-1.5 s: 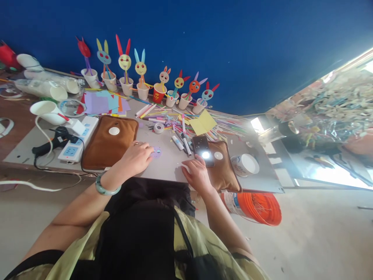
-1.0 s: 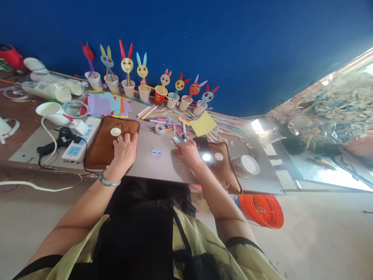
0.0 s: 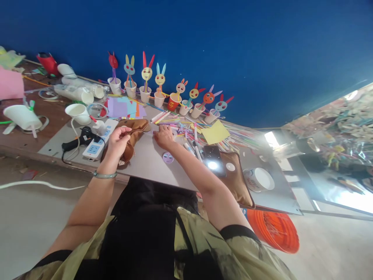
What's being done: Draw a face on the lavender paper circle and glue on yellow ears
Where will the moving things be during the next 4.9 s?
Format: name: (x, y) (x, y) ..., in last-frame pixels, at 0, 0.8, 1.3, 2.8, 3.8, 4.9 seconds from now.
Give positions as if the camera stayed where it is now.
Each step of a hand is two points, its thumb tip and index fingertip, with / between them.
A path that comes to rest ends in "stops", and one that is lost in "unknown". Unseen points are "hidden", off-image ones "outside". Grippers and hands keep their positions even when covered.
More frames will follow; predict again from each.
yellow paper ear: hidden (136, 140) hidden hidden (135, 145) (175, 164)
left hand: (129, 136)/(130, 130) (124, 133)/(121, 131) (134, 139)/(137, 138) (132, 137)/(131, 135) (122, 130)/(118, 131) (164, 171)/(165, 169)
right hand: (154, 134)/(154, 134) (148, 146)/(145, 142) (153, 137)/(149, 136) (150, 140)/(149, 136) (130, 167)/(132, 151) (177, 168)/(171, 166)

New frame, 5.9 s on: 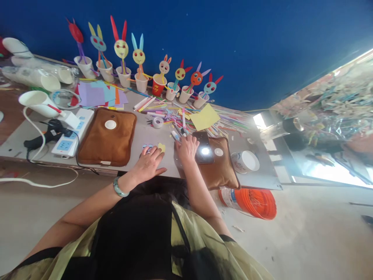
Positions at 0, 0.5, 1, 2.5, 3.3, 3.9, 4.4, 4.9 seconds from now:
small white glue bottle: (175, 136) (169, 149) (173, 149) (179, 154) (177, 157) (175, 160) (181, 153) (176, 155)
left hand: (165, 167)/(165, 155) (165, 170)/(165, 157) (164, 171)/(165, 157) (164, 147)/(165, 150) (164, 149)/(166, 152) stops
right hand: (178, 141)/(179, 141) (171, 154)/(169, 151) (174, 153)/(173, 151) (175, 154)/(175, 152) (175, 160)/(169, 153) (176, 165)/(168, 158) (176, 153)/(177, 152) (173, 156)/(172, 155)

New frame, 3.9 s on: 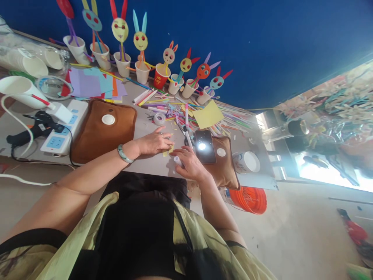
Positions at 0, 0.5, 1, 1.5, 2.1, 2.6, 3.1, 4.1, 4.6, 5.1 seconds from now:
small white glue bottle: (177, 160) (184, 153) (178, 155) (178, 155) (180, 152) (181, 153) (180, 152) (172, 153) (173, 154) (176, 153)
right hand: (177, 165)/(170, 157) (179, 154)/(179, 152) (174, 155)/(174, 154) (175, 155)/(175, 154) (175, 152)/(175, 153) (176, 154)/(176, 155) (175, 153)/(175, 154) (170, 155)/(169, 155) (168, 156)/(168, 156) (170, 154)/(171, 154)

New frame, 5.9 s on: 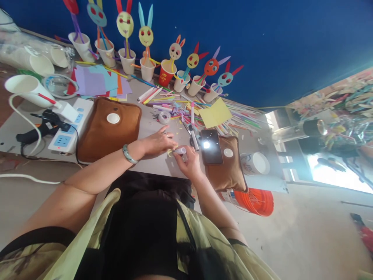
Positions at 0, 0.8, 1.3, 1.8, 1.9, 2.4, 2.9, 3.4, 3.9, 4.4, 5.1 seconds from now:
small white glue bottle: (181, 151) (181, 152) (186, 151) (186, 151) (185, 150) (187, 151) (185, 149) (188, 150) (184, 150) (190, 149) (179, 152)
right hand: (175, 153)/(176, 154) (176, 154)/(177, 155) (180, 153)/(182, 154) (180, 152)/(181, 153) (181, 151)/(181, 152) (181, 152)/(183, 154) (181, 151)/(181, 151) (181, 152)/(183, 154) (180, 152)/(180, 153) (184, 150)/(185, 151) (175, 153)/(177, 155)

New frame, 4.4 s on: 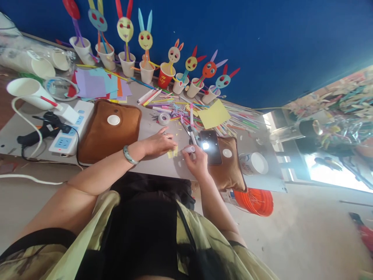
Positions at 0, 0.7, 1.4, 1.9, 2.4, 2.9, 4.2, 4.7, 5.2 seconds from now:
lavender paper circle with face: hidden hidden hidden hidden (153, 146) (155, 145) (165, 159) (166, 161) (165, 162)
yellow paper ear: (175, 151) (175, 148) (174, 152) (174, 149) (174, 150) (173, 150) (171, 145) (168, 148) (166, 147)
small white glue bottle: (189, 149) (178, 152) (191, 152) (185, 147) hidden hidden (181, 159) stops
left hand: (170, 148)/(172, 153) (169, 148)/(173, 153) (169, 148)/(173, 152) (169, 145)/(172, 145) (147, 139)/(150, 136) (151, 144)/(149, 141) (167, 156)/(163, 140) (168, 159)/(166, 147) (168, 159)/(165, 153)
right hand: (183, 151)/(184, 151) (175, 154)/(177, 156) (184, 152)/(185, 152) (191, 157)/(182, 145) (175, 145)/(175, 143) (176, 144)/(174, 143) (176, 143)/(175, 138) (172, 146)/(165, 135) (170, 147)/(162, 136)

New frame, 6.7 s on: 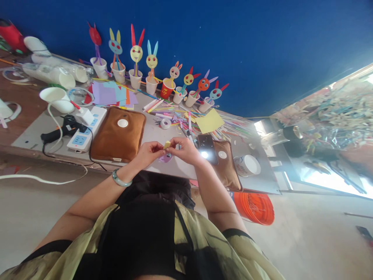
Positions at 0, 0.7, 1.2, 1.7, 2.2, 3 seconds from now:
lavender paper circle with face: (166, 156) (165, 159) (160, 155) (156, 152) (157, 153) (161, 156)
yellow paper ear: (167, 145) (166, 148) (159, 143) (153, 139) (154, 140) (157, 143)
left hand: (168, 151)/(164, 152) (167, 153)/(162, 156) (164, 151)/(157, 153) (160, 146)/(154, 148) (161, 149)/(154, 149) (165, 150)/(157, 152)
right hand: (167, 149)/(168, 150) (167, 144)/(166, 146) (170, 137)/(167, 138) (170, 148)/(171, 149) (173, 144)/(175, 144) (165, 142)/(173, 142)

